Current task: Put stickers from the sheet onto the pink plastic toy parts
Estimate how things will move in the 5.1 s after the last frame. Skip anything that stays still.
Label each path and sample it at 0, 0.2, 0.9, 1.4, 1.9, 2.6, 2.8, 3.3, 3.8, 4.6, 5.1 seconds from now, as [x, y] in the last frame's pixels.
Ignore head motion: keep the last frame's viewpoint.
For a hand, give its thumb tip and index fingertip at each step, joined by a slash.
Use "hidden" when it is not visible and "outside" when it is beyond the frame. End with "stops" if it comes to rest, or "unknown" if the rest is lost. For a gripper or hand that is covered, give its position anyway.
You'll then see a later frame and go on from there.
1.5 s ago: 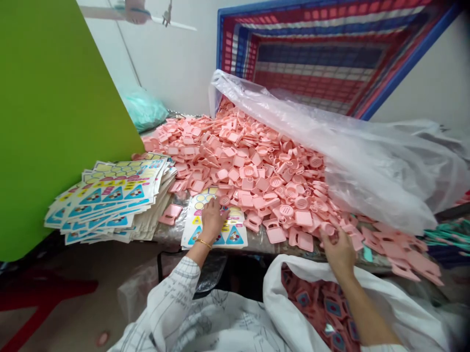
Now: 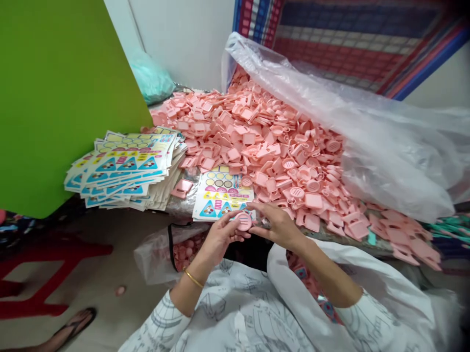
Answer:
round pink slotted toy part: [243, 222] [231, 224] [218, 224] [205, 211] [205, 193] [206, 194] [207, 195] [207, 195] [207, 206] [209, 218] [210, 219]
round yellow sticker: [236, 192] [236, 192] [236, 192] [236, 192] [236, 192] [231, 191] [229, 190] [226, 189] [226, 206] [219, 217] [220, 218]
left hand: [243, 218]/[244, 213] [232, 226]/[230, 219] [222, 219]/[223, 220] [210, 207]/[209, 206] [210, 190]/[206, 189] [210, 192]/[207, 192] [210, 193]/[206, 192] [211, 192]/[208, 191] [197, 195]/[208, 194] [196, 207]/[209, 208] [197, 210]/[210, 209]
right hand: [250, 228]/[247, 207] [248, 218]/[246, 214] [221, 212]/[222, 209] [227, 197]/[224, 194] [227, 182]/[226, 188] [228, 184]/[227, 185] [229, 184]/[226, 185] [220, 180]/[225, 181] [219, 198]/[227, 200] [212, 211]/[220, 211] [212, 213]/[220, 213]

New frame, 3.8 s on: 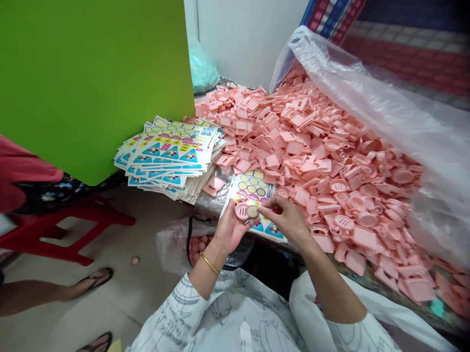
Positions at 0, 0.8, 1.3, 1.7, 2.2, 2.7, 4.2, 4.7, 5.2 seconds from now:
round pink slotted toy part: [242, 211] [242, 225] [242, 226] [242, 228] [242, 228] [242, 232] hidden hidden hidden
round pink slotted toy part: [283, 194] [283, 194] [283, 194] [283, 194] [283, 194] [283, 194] [288, 193] [283, 190] [243, 203]
round yellow sticker: [253, 211] [244, 221] [244, 223] [244, 224] [245, 225] [247, 230] hidden hidden hidden
left hand: [234, 197]/[245, 198] [230, 210]/[245, 214] [231, 212]/[245, 215] [231, 213]/[245, 216] [231, 213]/[244, 216] [243, 222]/[244, 223] unknown
right hand: [258, 207]/[265, 211] [248, 219]/[256, 220] [247, 221]/[255, 222] [246, 221]/[254, 222] [246, 221]/[254, 223] [246, 223]/[252, 226] [291, 202]/[285, 199] [286, 195]/[283, 201] [273, 196]/[267, 197]

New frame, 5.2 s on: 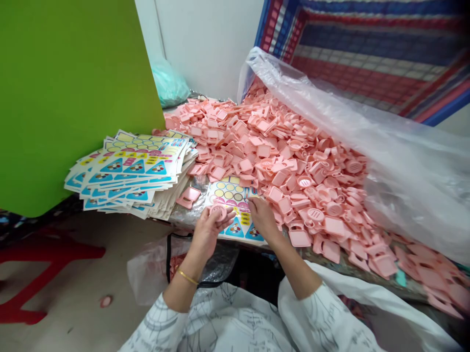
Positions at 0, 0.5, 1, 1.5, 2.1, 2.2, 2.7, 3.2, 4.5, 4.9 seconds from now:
round pink slotted toy part: [218, 212] [223, 210] [224, 209] [224, 214] [228, 229] [228, 230] [228, 231] [229, 230] hidden hidden
round yellow sticker: [238, 198] [238, 198] [238, 198] [238, 210] [230, 229] [230, 230] [230, 231] [231, 230] hidden hidden
left hand: [225, 211]/[222, 212] [229, 208]/[227, 207] [230, 207]/[227, 206] [227, 209]/[227, 209] [218, 213]/[231, 217] [218, 213]/[231, 218] [218, 214]/[232, 218] [220, 215]/[233, 220] [204, 267]/[203, 258] [213, 259]/[213, 251]
right hand: [249, 201]/[244, 203] [248, 198]/[247, 199] [245, 197]/[247, 199] [245, 206]/[250, 209] [236, 221]/[243, 225] [235, 222]/[242, 225] [234, 223]/[241, 225] [235, 224]/[242, 226] [280, 210]/[289, 200] [295, 207]/[295, 203]

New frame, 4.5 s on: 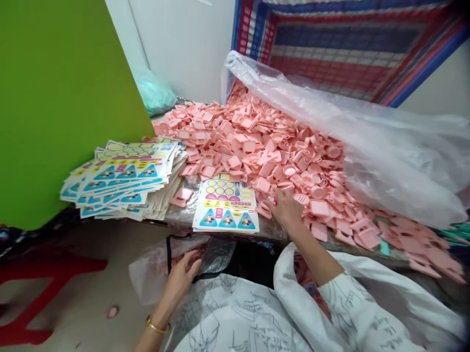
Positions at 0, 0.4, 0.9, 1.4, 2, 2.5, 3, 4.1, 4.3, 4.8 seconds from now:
sticker sheet with yellow rectangles: [227, 203] [227, 203] [227, 203] [227, 202] [227, 203] [216, 224] [208, 220] [114, 174] stops
sticker sheet with blue heart rectangles: hidden hidden hidden hidden [224, 225] [224, 225] [224, 225] [223, 208] [225, 208] [228, 205]
left hand: [200, 260]/[199, 254] [206, 250]/[207, 244] [200, 234]/[194, 226] [205, 221]/[208, 225] [206, 221]/[212, 227] [183, 225]/[204, 225] [181, 219]/[187, 214] [215, 223]/[220, 214] [219, 204]/[224, 198] [227, 184]/[228, 173]
right hand: [266, 199]/[274, 190] [280, 195]/[280, 191] [251, 234]/[240, 220] [258, 225]/[248, 216] [253, 224]/[249, 217] [251, 259]/[238, 253] [258, 294]/[250, 276] [242, 221]/[230, 211] [241, 202]/[231, 191] [242, 181]/[233, 173]

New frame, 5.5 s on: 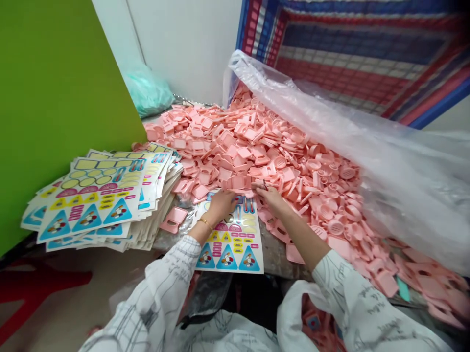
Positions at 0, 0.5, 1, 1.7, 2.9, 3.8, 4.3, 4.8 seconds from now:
rectangular pink toy part: hidden hidden hidden hidden [188, 256] [205, 223] stops
blue rectangular heart sticker: [225, 201] [225, 201] [225, 201] [225, 201] [225, 201] hidden hidden [219, 167]
left hand: [237, 201]/[238, 197] [222, 184]/[226, 181] [201, 255]/[209, 250] [203, 318]/[211, 304] [190, 254]/[191, 242] [207, 221]/[205, 216] stops
right hand: [255, 190]/[249, 185] [245, 202]/[241, 197] [247, 203]/[247, 202] [258, 210]/[255, 208] [260, 222]/[252, 222] [223, 198]/[223, 199] [219, 199]/[222, 201] [223, 172]/[231, 181]

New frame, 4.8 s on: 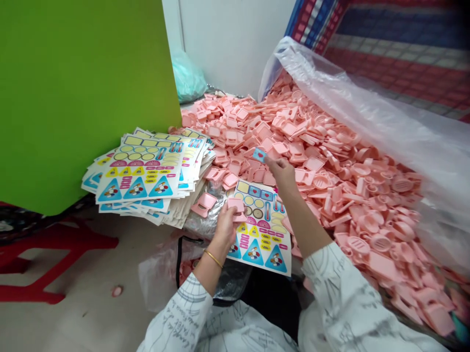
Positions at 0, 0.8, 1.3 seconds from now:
rectangular pink toy part: [236, 210] [243, 241] [245, 243]
blue rectangular heart sticker: [259, 155] [244, 234] [244, 235]
left hand: [240, 209]/[238, 203] [229, 226]/[246, 225] [232, 227]/[248, 227]
right hand: [262, 161]/[268, 172] [252, 235]/[261, 243] [251, 236]/[260, 244]

